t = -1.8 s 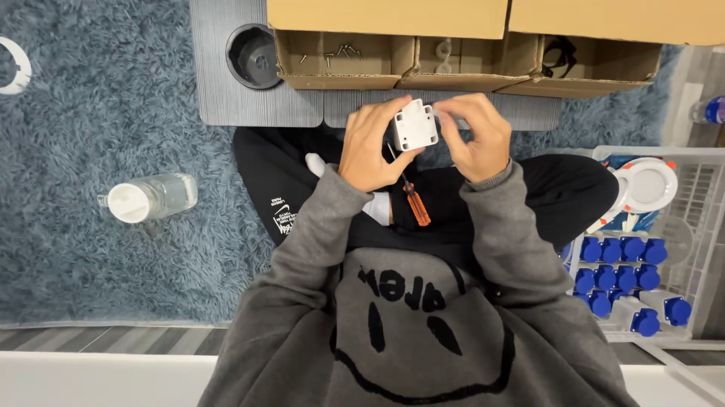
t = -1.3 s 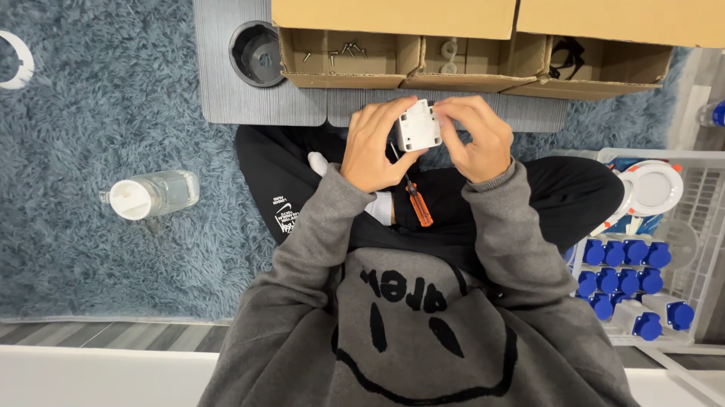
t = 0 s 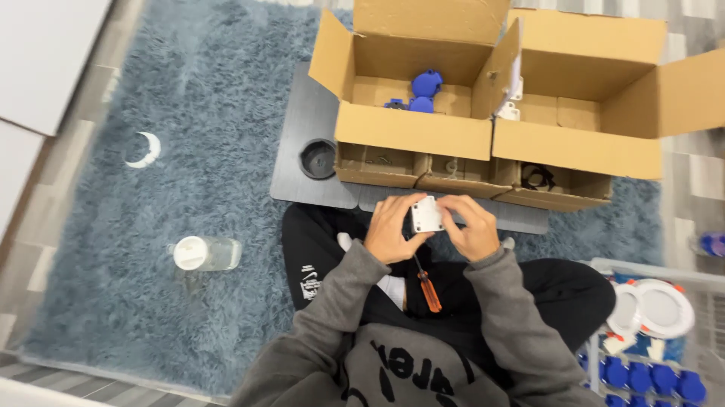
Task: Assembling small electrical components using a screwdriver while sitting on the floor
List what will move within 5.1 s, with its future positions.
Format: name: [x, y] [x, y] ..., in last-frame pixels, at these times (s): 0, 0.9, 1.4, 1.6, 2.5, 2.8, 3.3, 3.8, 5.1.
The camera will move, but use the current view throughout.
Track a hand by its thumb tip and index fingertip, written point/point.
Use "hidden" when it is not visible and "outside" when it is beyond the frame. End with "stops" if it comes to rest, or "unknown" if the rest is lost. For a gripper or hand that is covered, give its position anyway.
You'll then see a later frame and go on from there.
white square socket housing: [426, 215] [446, 224] [454, 242] [459, 248] [454, 255] [447, 255] [460, 252] [479, 243] [483, 236]
left hand: [433, 236]/[425, 194] [437, 236]/[431, 194] [441, 257]/[449, 227] [448, 272]/[445, 216] [432, 272]/[432, 221] [424, 252]/[433, 232] [442, 277]/[438, 231] [448, 271]/[447, 235] [415, 255]/[423, 231]
right hand: [442, 208]/[438, 205] [458, 216]/[453, 211] [453, 236]/[459, 205] [450, 248]/[461, 219] [446, 267]/[452, 234] [444, 272]/[442, 249] [446, 276]/[457, 234] [465, 276]/[466, 253] [465, 256]/[475, 230]

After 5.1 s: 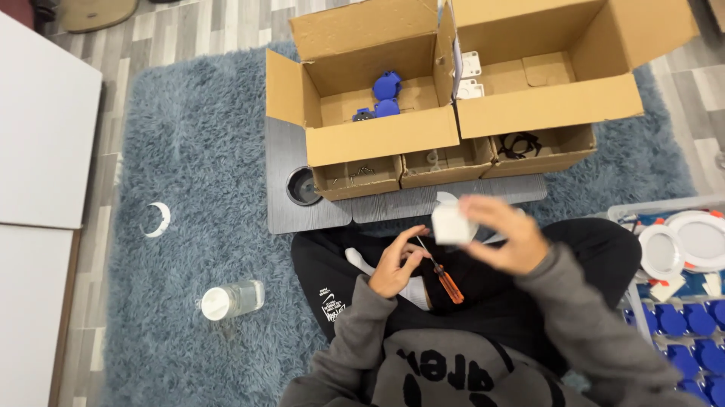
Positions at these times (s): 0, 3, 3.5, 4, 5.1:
white square socket housing: [453, 223] [445, 45] stops
white socket with blue cap: hidden hidden outside [425, 213] [426, 207]
left hand: [419, 251]/[422, 226] [442, 254]/[435, 240] [435, 254]/[437, 241] [415, 216]/[411, 192] [419, 206]/[418, 195]

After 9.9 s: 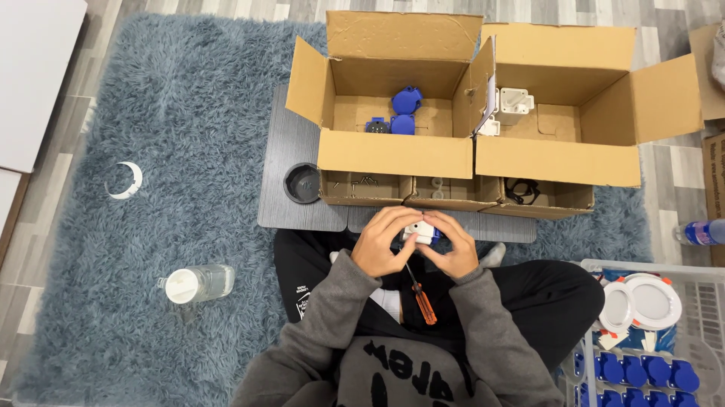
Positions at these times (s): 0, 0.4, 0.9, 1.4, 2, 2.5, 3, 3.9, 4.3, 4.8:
small white plastic ring nut: [416, 227] [416, 226] [415, 226] [414, 226] [409, 226] [413, 226] [422, 211] [442, 190] stops
left hand: [418, 233]/[424, 218] [422, 234]/[419, 216] [420, 232]/[419, 219] [419, 231]/[420, 219] [417, 228]/[415, 221] [422, 233]/[416, 225] [427, 218]/[425, 211] [442, 218]/[445, 211] [426, 238]/[429, 227] [423, 238]/[426, 225]
right hand: [415, 243]/[424, 217] [416, 242]/[425, 217] [415, 242]/[424, 217] [414, 243]/[423, 217] [414, 244]/[423, 218] [414, 243]/[423, 219] [412, 243]/[424, 218] [412, 242]/[425, 219] [416, 243]/[427, 212] [427, 252]/[437, 230]

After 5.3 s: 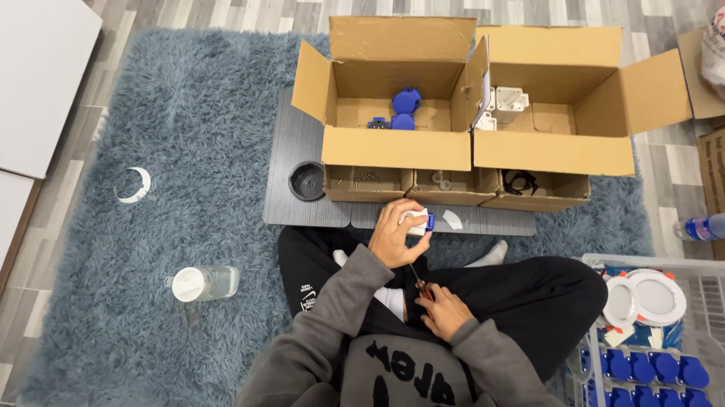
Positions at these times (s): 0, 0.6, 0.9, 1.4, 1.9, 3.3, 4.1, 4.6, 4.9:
orange-handled screwdriver: [424, 289] [518, 270] [519, 258] [507, 252] [504, 251] [503, 247] stops
right hand: [423, 316]/[416, 298] [545, 282]/[543, 270] [551, 268]/[547, 261] [541, 258]/[535, 253] [533, 255]/[527, 252] [533, 249]/[528, 246] [524, 256]/[521, 246] [527, 242]/[515, 256] [522, 255]/[522, 244]

